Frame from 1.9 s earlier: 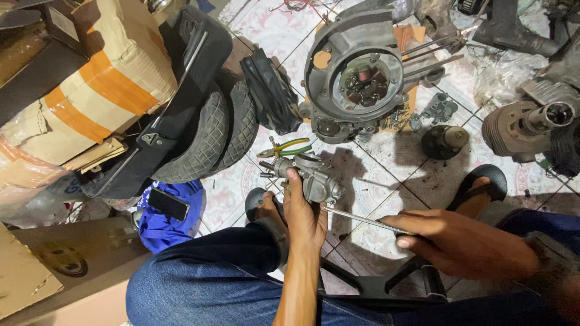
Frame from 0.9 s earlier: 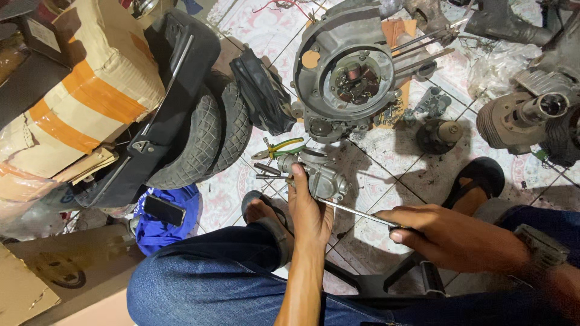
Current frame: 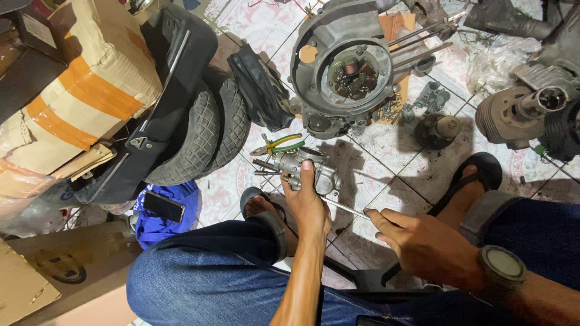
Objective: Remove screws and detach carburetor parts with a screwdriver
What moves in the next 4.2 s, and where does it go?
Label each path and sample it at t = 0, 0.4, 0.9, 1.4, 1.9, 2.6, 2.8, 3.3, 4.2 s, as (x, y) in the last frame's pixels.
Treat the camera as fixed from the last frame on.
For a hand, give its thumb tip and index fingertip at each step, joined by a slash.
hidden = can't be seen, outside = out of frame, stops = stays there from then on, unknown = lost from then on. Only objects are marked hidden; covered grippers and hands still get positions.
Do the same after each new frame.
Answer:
silver carburetor body: (299, 168) (291, 160) (300, 162) (304, 161) (305, 163) (311, 162) stops
screwdriver with black and yellow handle: (385, 225) (387, 207) (394, 202) (396, 205) (393, 204) (396, 209) stops
silver carburetor float bowl: (326, 181) (322, 173) (331, 172) (336, 171) (337, 172) (339, 171) stops
left hand: (305, 164)/(295, 161) (297, 154)/(284, 158) (310, 162)/(295, 158) (316, 162)/(300, 158) (315, 161)/(297, 159) (305, 165)/(299, 161) (307, 165)/(301, 161) (308, 165)/(302, 161) (308, 163)/(305, 154)
right hand: (383, 241)/(368, 214) (378, 214)/(371, 200) (389, 206)/(387, 207) (388, 207)/(392, 208) (385, 206)/(387, 210) (387, 212)/(387, 207) (385, 211)/(385, 199) (384, 208)/(387, 203) (384, 210)/(385, 207)

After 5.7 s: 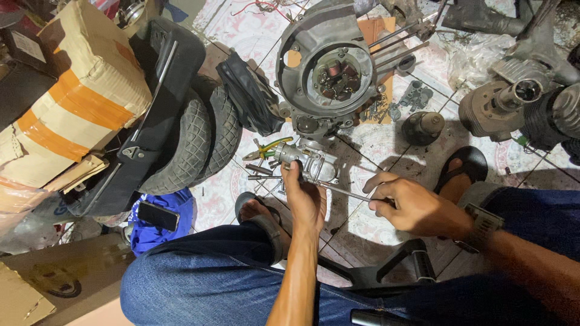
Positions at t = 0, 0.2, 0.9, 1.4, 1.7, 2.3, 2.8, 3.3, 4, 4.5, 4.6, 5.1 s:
silver carburetor body: (302, 161) (302, 161) (303, 160) (311, 163) (314, 164) (314, 164) (314, 168) (323, 175) (298, 170) (290, 168) (291, 170) (294, 172)
screwdriver with black and yellow handle: (382, 204) (382, 205) (381, 202) (400, 196) (402, 196) (403, 199) (404, 198) (430, 199) (437, 196) (414, 181) (404, 183) (399, 195)
silver carburetor float bowl: (327, 170) (327, 170) (328, 169) (336, 170) (339, 170) (340, 170) (343, 172) (350, 176) (323, 173) (315, 173) (317, 175) (320, 179)
left hand: (293, 164)/(294, 156) (291, 164)/(293, 155) (295, 162)/(298, 159) (305, 162)/(304, 165) (307, 161)/(307, 167) (305, 162)/(305, 166) (308, 167)/(306, 169) (316, 173)/(316, 177) (287, 165)/(298, 169) (280, 165)/(297, 167) (282, 165)/(298, 167) (284, 169)/(302, 168)
right hand: (370, 206)/(377, 210) (375, 210)/(377, 204) (372, 207)/(370, 204) (373, 199)/(341, 180) (373, 203)/(340, 184) (370, 201)/(338, 181) (364, 194)/(337, 184) (357, 197)/(348, 192) (366, 181)/(369, 171) (365, 181)/(353, 171) (361, 180)/(353, 172) (354, 180)/(357, 174)

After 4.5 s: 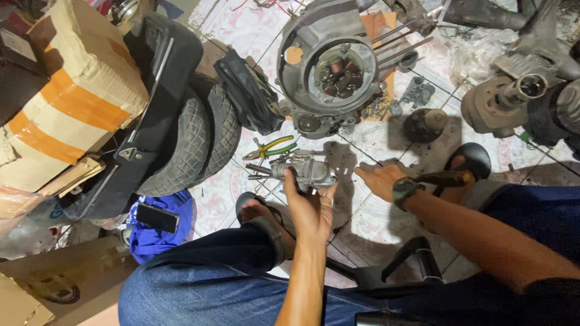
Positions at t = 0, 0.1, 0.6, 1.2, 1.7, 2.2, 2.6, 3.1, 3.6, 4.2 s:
silver carburetor body: (295, 168) (296, 170) (298, 173) (305, 175) (318, 174) (310, 169) (290, 169) (271, 173) (260, 178) (270, 176)
screwdriver with black and yellow handle: (419, 179) (408, 181) (402, 194) hidden hidden hidden hidden hidden hidden hidden
silver carburetor float bowl: (320, 173) (322, 175) (325, 179) (333, 186) (348, 189) (357, 190) (365, 163) (369, 163) (359, 160) (363, 163)
cream plastic carburetor float: hidden hidden hidden hidden hidden (330, 185) (307, 178) (288, 183) (277, 186) (286, 186)
left hand: (284, 166)/(301, 167) (286, 165)/(302, 168) (288, 170)/(305, 169) (295, 172)/(301, 165) (311, 177)/(312, 167) (299, 169)/(316, 159) (280, 172)/(296, 159) (257, 176)/(277, 165) (246, 181)/(267, 169) (257, 180)/(278, 168)
right hand: (368, 180)/(356, 170) (365, 179)/(356, 171) (356, 179)/(359, 172) (352, 177)/(367, 170) (355, 200)/(366, 176) (362, 197)/(369, 176) (362, 179)/(369, 152) (358, 170)/(357, 144) (364, 172)/(364, 152) (368, 177)/(370, 160)

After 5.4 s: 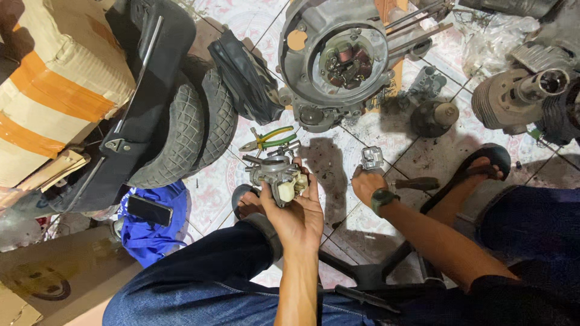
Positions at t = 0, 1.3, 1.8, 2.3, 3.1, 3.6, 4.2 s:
silver carburetor body: (275, 175) (285, 173) (290, 172) (304, 178) (304, 176) (312, 163) (311, 165)
screwdriver with black and yellow handle: (395, 184) hidden hidden (452, 133) (450, 140) (473, 124) (416, 149)
cream plastic carburetor float: (292, 187) (301, 186) (306, 184) (314, 193) (314, 197) (317, 194) (313, 189)
left hand: (262, 180)/(283, 167) (272, 175)/(291, 165) (277, 173)/(297, 165) (286, 180)/(301, 161) (285, 182)/(306, 164) (296, 165)/(326, 153) (268, 170)/(315, 151)
right hand: (361, 181)/(362, 166) (367, 170)/(374, 165) (383, 146)/(383, 146) (481, 80)/(511, 142) (451, 127)/(431, 127) (485, 148)/(467, 113) (423, 169)/(408, 156)

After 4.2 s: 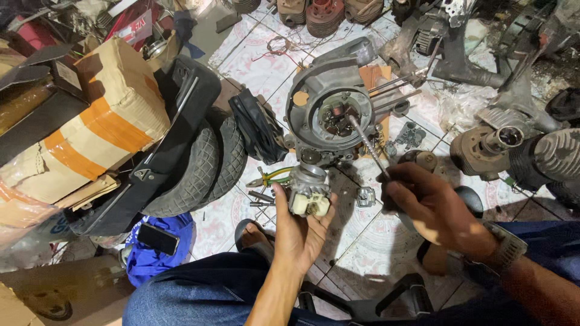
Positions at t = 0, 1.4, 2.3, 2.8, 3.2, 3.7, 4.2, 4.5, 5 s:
silver carburetor body: (308, 186) (320, 189) (320, 187) (320, 187) (322, 186) (321, 187) (323, 186) (324, 186) (328, 188)
screwdriver with black and yellow handle: (390, 177) (437, 172) (420, 188) (386, 185) (393, 184) (405, 177) (381, 208) stops
cream plastic carburetor float: (309, 205) (334, 212) (335, 210) (334, 211) (335, 212) (324, 209) (323, 209) (324, 209) (328, 210)
left hand: (275, 187)/(312, 176) (326, 185)/(304, 169) (328, 184)/(302, 170) (329, 185)/(301, 169) (332, 186)/(301, 170) (316, 181)/(311, 172) (313, 177)/(312, 168) (315, 179)/(314, 170) (319, 177)/(324, 173)
right hand: (392, 188)/(382, 180) (440, 181)/(437, 166) (411, 193)/(398, 185) (403, 176)/(369, 178) (410, 180)/(383, 181) (406, 167)/(394, 169) (356, 214)/(350, 201) (355, 213)/(351, 203) (360, 213)/(356, 206)

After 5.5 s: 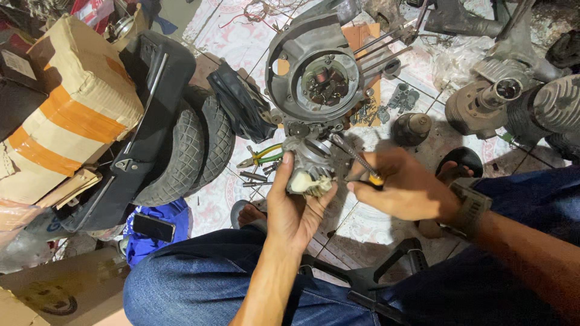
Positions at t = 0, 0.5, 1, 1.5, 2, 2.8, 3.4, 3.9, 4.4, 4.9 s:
silver carburetor body: (307, 162) (290, 160) (288, 159) (310, 167) (320, 173) (324, 174) (305, 166) (272, 164) (273, 164) (277, 168)
screwdriver with black and yellow handle: (374, 178) (379, 162) (378, 159) (381, 131) (376, 190) (380, 191) (397, 167) (393, 160) (377, 169) (371, 173)
cream plastic carburetor float: (308, 183) (291, 177) (289, 175) (311, 183) (324, 181) (328, 184) (346, 162) (363, 159) (360, 164) (358, 167)
left hand: (287, 154)/(314, 156) (266, 150)/(293, 152) (267, 151)/(292, 154) (283, 154)/(315, 159) (295, 158)/(330, 166) (297, 162)/(334, 168) (278, 152)/(305, 155) (240, 153)/(269, 152) (244, 153)/(270, 152) (250, 155)/(275, 155)
right hand: (356, 188)/(350, 185) (375, 170)/(381, 166) (373, 163)/(375, 160) (353, 138)/(358, 134) (338, 202)/(340, 172) (345, 200)/(338, 174) (356, 175)/(360, 151) (367, 166)/(373, 148) (364, 173)/(371, 162) (357, 179)/(369, 171)

